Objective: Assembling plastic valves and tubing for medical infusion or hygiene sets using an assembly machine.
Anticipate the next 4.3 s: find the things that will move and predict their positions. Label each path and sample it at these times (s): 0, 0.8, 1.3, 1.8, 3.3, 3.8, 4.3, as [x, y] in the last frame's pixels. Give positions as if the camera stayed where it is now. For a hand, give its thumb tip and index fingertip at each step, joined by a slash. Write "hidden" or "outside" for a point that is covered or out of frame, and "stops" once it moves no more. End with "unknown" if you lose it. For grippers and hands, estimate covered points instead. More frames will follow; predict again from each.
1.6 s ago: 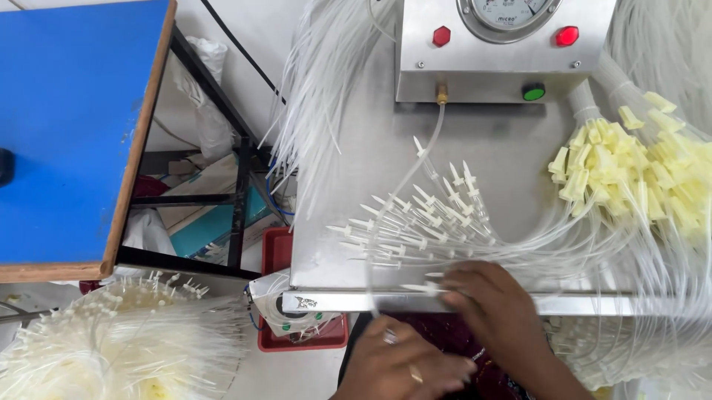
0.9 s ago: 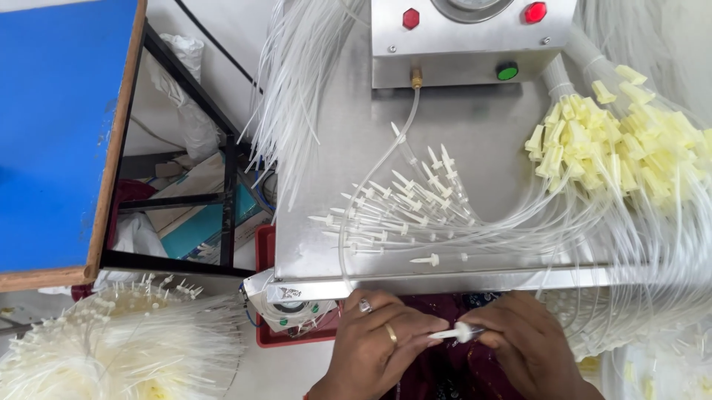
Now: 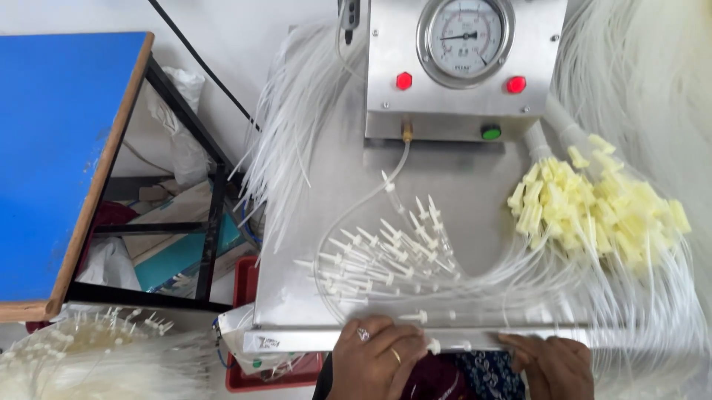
clear air hose of the pressure tester: [339, 220] [345, 213] [363, 226] [355, 223] [351, 221] [349, 233] [345, 229]
infusion set with white spike: [434, 347] [437, 357] [445, 398] hidden hidden hidden hidden
infusion set with white spike: [423, 318] [423, 318] [453, 326] [454, 364] [426, 372] [436, 391] [440, 390]
left hand: [421, 350]/[420, 340] [423, 363]/[421, 358] [441, 397]/[430, 367] [430, 373]/[431, 358] [410, 373]/[410, 365] outside/[420, 379] [390, 371]/[385, 356]
right hand: [518, 346]/[509, 335] [542, 326]/[540, 314] [442, 332]/[449, 310] [441, 377]/[443, 350] [464, 313]/[466, 302] [382, 295]/[379, 286] [455, 374]/[453, 347]

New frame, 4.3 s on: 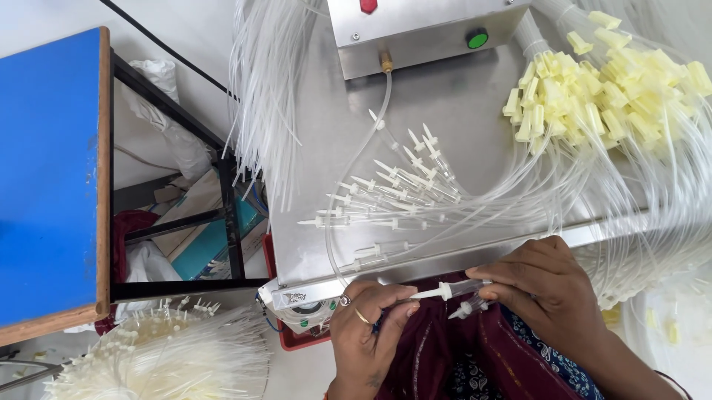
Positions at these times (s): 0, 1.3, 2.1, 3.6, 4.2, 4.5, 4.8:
clear air hose of the pressure tester: [344, 179] [323, 169] [334, 181] [335, 179] [312, 177] [320, 173] [322, 173]
infusion set with white spike: [445, 291] [428, 273] [427, 318] hidden hidden hidden hidden
infusion set with white spike: hidden hidden hidden [453, 291] [411, 283] [424, 279] [423, 277]
left hand: [417, 304]/[409, 291] [419, 275]/[418, 266] [415, 324]/[415, 316] [424, 308]/[415, 292] [399, 288]/[399, 278] [415, 282]/[414, 275] [415, 281]/[413, 274]
right hand: [481, 295]/[475, 269] [522, 256]/[504, 234] [488, 255]/[485, 245] [462, 301]/[461, 280] [499, 275]/[510, 270] [510, 264]/[499, 245] [510, 264]/[500, 244]

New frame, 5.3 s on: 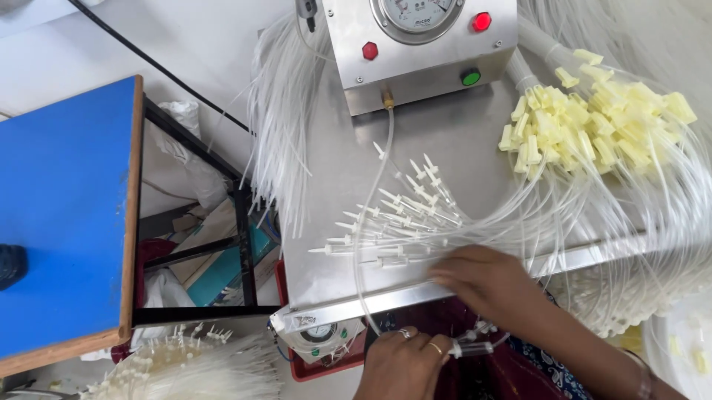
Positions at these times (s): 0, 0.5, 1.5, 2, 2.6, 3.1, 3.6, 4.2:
clear air hose of the pressure tester: [364, 213] [354, 217] [335, 202] [336, 197] [364, 213] [371, 218] [348, 203] [346, 205]
infusion set with white spike: [456, 349] [463, 367] hidden hidden hidden hidden hidden hidden
infusion set with white spike: hidden hidden [427, 302] [436, 298] [506, 335] [507, 352] hidden hidden
infusion set with white spike: hidden hidden hidden hidden hidden [415, 267] [455, 292] [452, 318]
left hand: [443, 358]/[439, 351] [452, 365]/[442, 338] [419, 308]/[417, 299] [428, 300]/[424, 294] [491, 338]/[485, 337] [496, 361]/[488, 354] [427, 312]/[419, 299] [441, 325]/[436, 314]
right hand: [441, 281]/[435, 266] [399, 274]/[407, 261] [519, 292]/[522, 287] [524, 287]/[513, 264] [573, 263]/[581, 258] [443, 278]/[440, 262] [465, 301]/[461, 279] [463, 321]/[459, 302]

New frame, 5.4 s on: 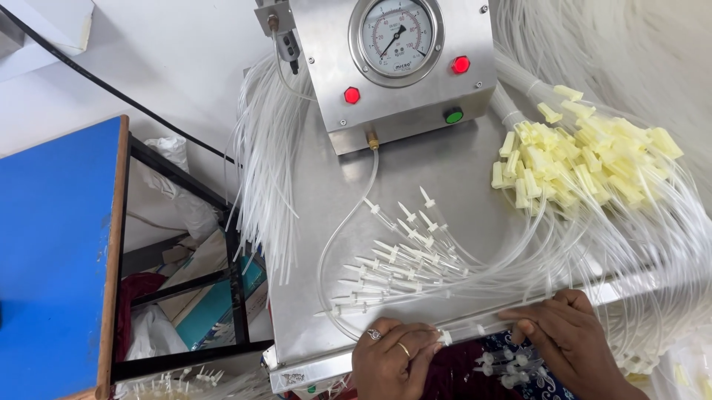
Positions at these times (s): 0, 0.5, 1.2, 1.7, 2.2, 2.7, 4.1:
clear air hose of the pressure tester: [330, 239] [330, 241] [361, 259] [333, 246] [337, 244] [329, 241] [353, 255]
infusion set with white spike: [445, 338] [447, 335] [485, 396] hidden hidden hidden hidden
infusion set with white spike: hidden hidden hidden [447, 329] [453, 354] [448, 337] [467, 389]
left hand: [439, 343]/[435, 338] [441, 342]/[438, 337] outside/[474, 392] [419, 350]/[411, 340] [437, 357]/[434, 353] [439, 343]/[437, 336] outside/[449, 392]
right hand: [521, 323]/[508, 313] [525, 318]/[504, 295] [459, 311]/[462, 291] [469, 334]/[464, 313] [486, 348]/[485, 328] [531, 316]/[518, 294] [372, 339]/[371, 323]

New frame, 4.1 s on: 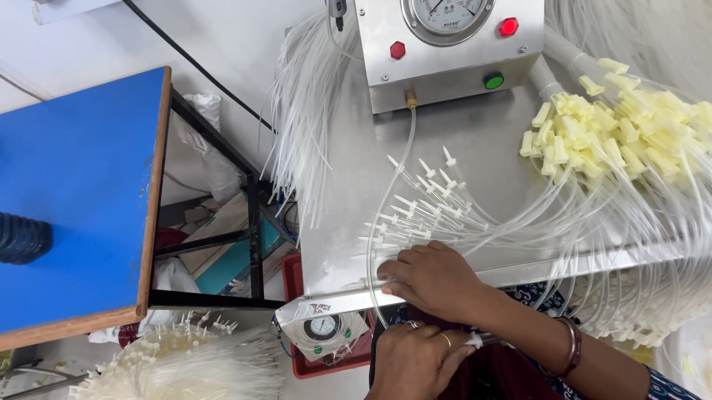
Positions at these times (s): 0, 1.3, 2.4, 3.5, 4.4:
clear air hose of the pressure tester: [379, 209] [350, 193] [359, 196] [361, 202] [363, 196]
infusion set with white spike: hidden [427, 291] [450, 303] hidden hidden
infusion set with white spike: hidden hidden hidden [437, 296] [459, 299]
left hand: [468, 351]/[458, 342] [422, 295]/[422, 291] [439, 311]/[439, 303] [417, 306]/[412, 299] [453, 298]/[449, 295]
right hand: [389, 287]/[388, 274] [522, 307]/[529, 302] [560, 282]/[547, 267] [449, 306]/[443, 284] [554, 285]/[543, 273]

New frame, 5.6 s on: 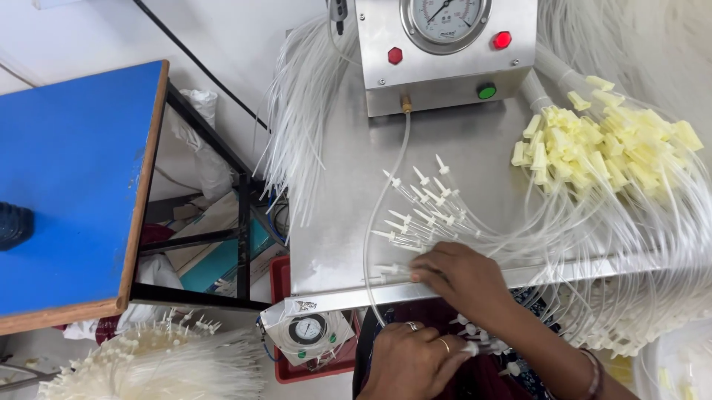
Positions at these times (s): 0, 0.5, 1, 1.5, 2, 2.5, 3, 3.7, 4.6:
clear air hose of the pressure tester: [376, 211] [364, 202] [353, 187] [355, 195] [351, 198] [380, 205] [377, 209] [368, 200] [356, 193]
infusion set with white spike: [396, 269] [453, 307] [431, 294] [447, 294] [445, 292] [470, 340] [479, 350] hidden hidden
infusion set with white spike: hidden hidden hidden hidden hidden hidden [412, 267] [461, 319] [468, 285]
left hand: [459, 353]/[450, 345] [425, 314]/[422, 301] [418, 298]/[418, 290] [437, 294]/[435, 288] [437, 292]/[433, 289] [458, 345]/[454, 335] [472, 356]/[460, 334] [445, 324]/[444, 315] [459, 286]/[456, 283]
right hand: [415, 277]/[417, 261] [480, 311]/[474, 298] [504, 303]/[501, 286] [540, 283]/[529, 272] [537, 285]/[528, 272] [537, 266]/[534, 259] [427, 277]/[428, 262] [486, 320]/[483, 304] [553, 279]/[543, 272]

